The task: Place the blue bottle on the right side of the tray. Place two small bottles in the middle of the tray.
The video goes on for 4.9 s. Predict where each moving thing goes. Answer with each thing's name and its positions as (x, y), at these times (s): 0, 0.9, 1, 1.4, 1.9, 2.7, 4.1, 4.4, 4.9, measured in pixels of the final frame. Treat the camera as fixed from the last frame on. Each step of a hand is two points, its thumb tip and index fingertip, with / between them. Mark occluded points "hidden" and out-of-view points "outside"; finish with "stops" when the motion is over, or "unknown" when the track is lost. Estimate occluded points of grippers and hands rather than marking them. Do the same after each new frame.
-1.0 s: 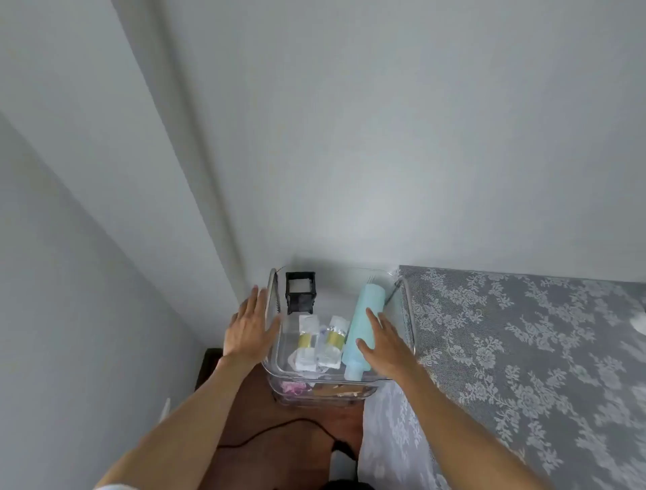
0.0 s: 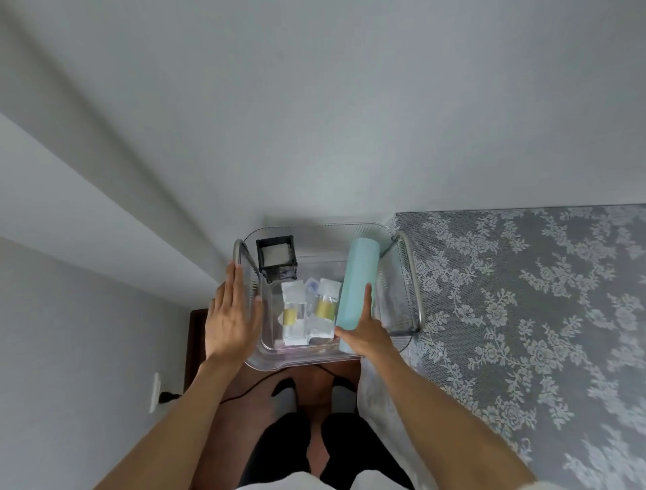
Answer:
light blue bottle: (357, 288) (372, 270) (371, 261) (366, 244) (377, 242) stops
small bottle with gold band: (292, 317) (292, 317) (292, 317) (292, 317) (292, 317) (289, 306) (321, 257) stops
small bottle with gold band: (326, 309) (326, 309) (326, 309) (326, 309) (326, 309) (323, 311) (342, 253) (339, 248) (341, 253)
left hand: (259, 297)/(239, 267) (259, 299)/(240, 265) (260, 298)/(239, 266) (260, 297)/(240, 266) (261, 295)/(240, 264) (301, 295)/(291, 282) (326, 265)/(324, 257) (323, 258)/(320, 251) (322, 288)/(323, 268)
right hand: (337, 331)/(369, 283) (359, 284)/(388, 271) (366, 270)/(392, 255) (360, 240)/(381, 202) (377, 247)/(393, 198) (328, 295)/(330, 283) (343, 259)/(337, 237) (341, 260)/(336, 236) (336, 272)/(333, 267)

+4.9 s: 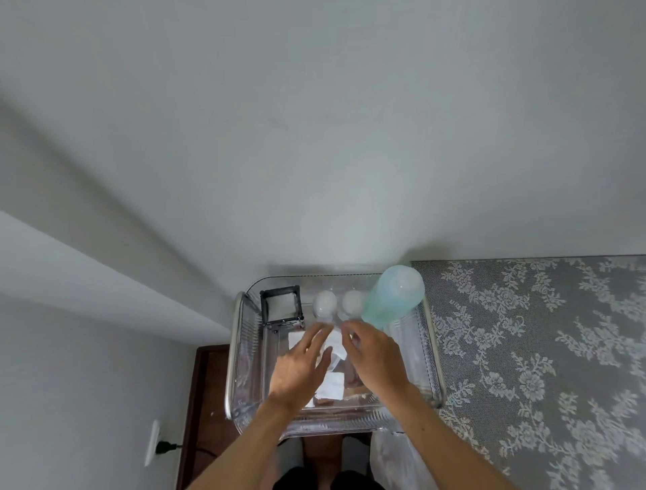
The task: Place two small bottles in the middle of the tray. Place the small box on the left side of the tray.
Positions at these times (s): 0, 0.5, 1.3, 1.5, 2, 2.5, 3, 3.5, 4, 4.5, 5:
white square cotton pad: (296, 339) (301, 341) (279, 312) (281, 308) (276, 314) hidden hidden hidden hidden hidden hidden
white square cotton pad: (336, 343) (335, 341) (325, 366) (327, 360) (303, 311) (277, 312) (280, 309) (280, 309) (280, 309) hidden hidden
white square cotton pad: (310, 402) (310, 402) (310, 402) (310, 402) (310, 402) (310, 402) (310, 402) (305, 391) (306, 366) (286, 309) (273, 316)
white square cotton pad: (331, 385) (331, 385) (331, 385) (331, 385) (331, 385) (331, 385) (331, 385) (329, 385) (333, 388) (330, 376) (299, 309)
left hand: (329, 348)/(330, 325) (294, 346)/(298, 342) (270, 319)/(276, 327) (259, 311)/(268, 313) (248, 332)/(246, 308) (249, 355)/(241, 323) (310, 385)/(310, 372) (287, 391)/(289, 382) (285, 375)/(288, 386) (254, 322)/(268, 322) (237, 343)/(234, 318)
right hand: (344, 330)/(342, 323) (339, 344)/(338, 338) (332, 368)/(329, 362) (334, 365)/(332, 357) (310, 314)/(307, 308) (281, 311)/(284, 304) (340, 376)/(338, 367) (337, 390)/(336, 382) (341, 388)/(340, 387) (340, 379)/(338, 376) (309, 312)/(307, 310)

